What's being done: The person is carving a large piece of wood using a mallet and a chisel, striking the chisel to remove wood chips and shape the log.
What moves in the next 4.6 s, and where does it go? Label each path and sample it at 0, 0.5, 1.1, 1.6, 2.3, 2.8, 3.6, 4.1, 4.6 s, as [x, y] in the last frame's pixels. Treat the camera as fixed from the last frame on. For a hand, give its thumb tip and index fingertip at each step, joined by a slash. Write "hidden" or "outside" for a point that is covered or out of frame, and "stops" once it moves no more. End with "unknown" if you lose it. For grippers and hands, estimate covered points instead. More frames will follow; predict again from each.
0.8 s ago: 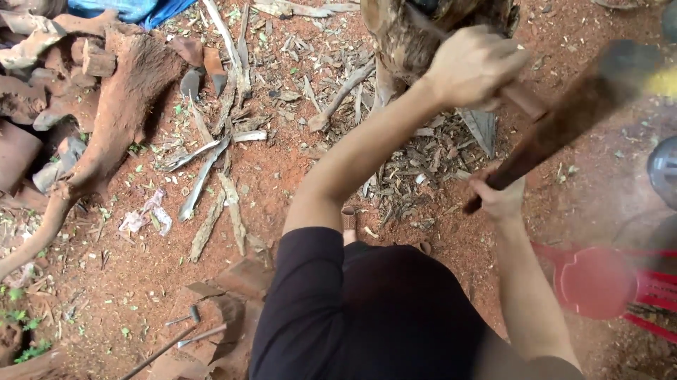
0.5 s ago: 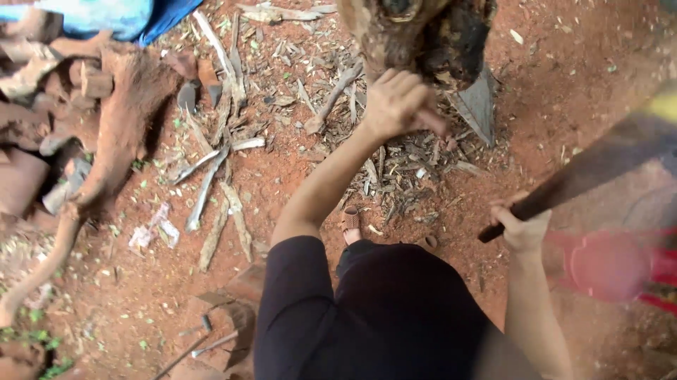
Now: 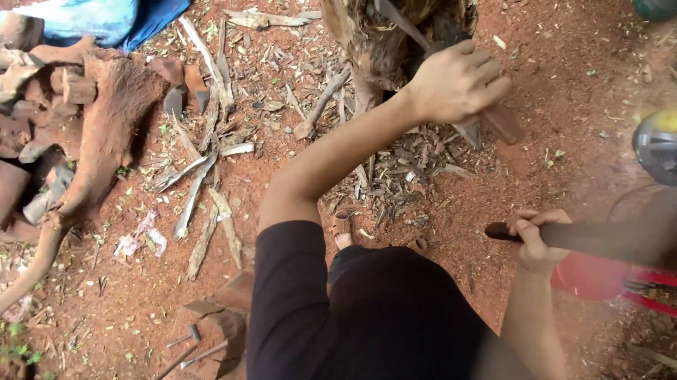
wood-handled metal chisel: [450, 70] [459, 62] [463, 50] [455, 45] [458, 40] [458, 36] [463, 124] [458, 51] [453, 54]
dark wooden club mallet: [598, 239] [559, 195] [546, 134] [557, 132] [537, 107] [536, 111] [601, 185] [597, 204] [547, 127]
left hand: [509, 100]/[489, 90] [514, 85]/[504, 69] [513, 58]/[506, 56] [505, 57]/[499, 45] [491, 41]/[495, 34] [499, 35]/[503, 22] [524, 145]/[509, 128] [510, 48]/[503, 49] [515, 57]/[499, 52]
right hand: [522, 219]/[532, 224] [495, 196]/[502, 197] [469, 175]/[486, 174] [477, 179]/[489, 181] [449, 177]/[470, 176] [456, 181]/[470, 175] [534, 196]/[551, 199] [571, 187]/[558, 193] [479, 164]/[480, 169]

